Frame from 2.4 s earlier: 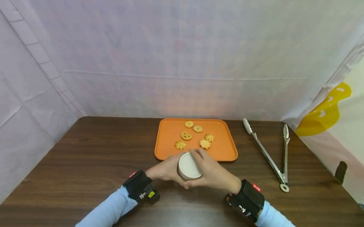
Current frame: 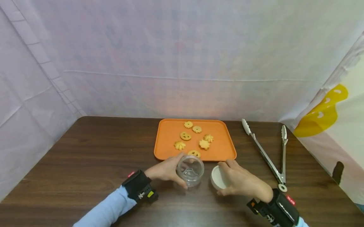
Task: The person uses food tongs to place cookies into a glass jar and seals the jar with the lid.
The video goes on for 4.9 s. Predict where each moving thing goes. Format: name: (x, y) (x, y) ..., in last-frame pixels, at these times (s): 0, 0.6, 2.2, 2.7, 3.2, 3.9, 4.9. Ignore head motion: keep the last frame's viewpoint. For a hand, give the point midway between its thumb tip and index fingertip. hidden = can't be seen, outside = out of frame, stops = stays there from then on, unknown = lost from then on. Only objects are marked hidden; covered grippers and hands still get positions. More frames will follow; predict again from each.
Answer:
metal tongs with white tips: (274, 156) (274, 156) (274, 156) hidden hidden (267, 134) (248, 153)
right hand: (215, 179) (213, 180) (270, 149) unknown

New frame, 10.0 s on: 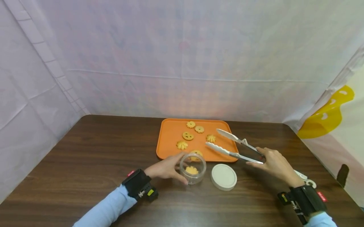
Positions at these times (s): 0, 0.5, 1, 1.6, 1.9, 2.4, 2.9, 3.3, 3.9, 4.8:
metal tongs with white tips: (254, 155) (253, 155) (252, 156) (253, 156) (254, 156) (256, 158) (254, 165) (252, 169) (250, 172) (250, 165)
golden swirl cookie: (211, 138) (211, 138) (211, 138) (212, 137) (212, 137) (207, 138) (201, 147) (196, 154) (192, 166) (193, 167)
right hand: (248, 156) (247, 155) (245, 157) (247, 156) (249, 157) (252, 160) (251, 166) (248, 171) (245, 173) (245, 166)

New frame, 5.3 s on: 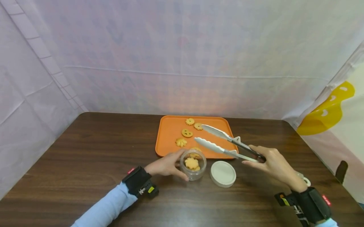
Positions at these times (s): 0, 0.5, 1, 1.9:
metal tongs with white tips: (249, 154) (244, 156) (241, 158) (248, 154)
round smiley-face cookie: (195, 151) (195, 151) (199, 148) (205, 141)
right hand: (243, 155) (239, 156) (234, 159) (241, 155)

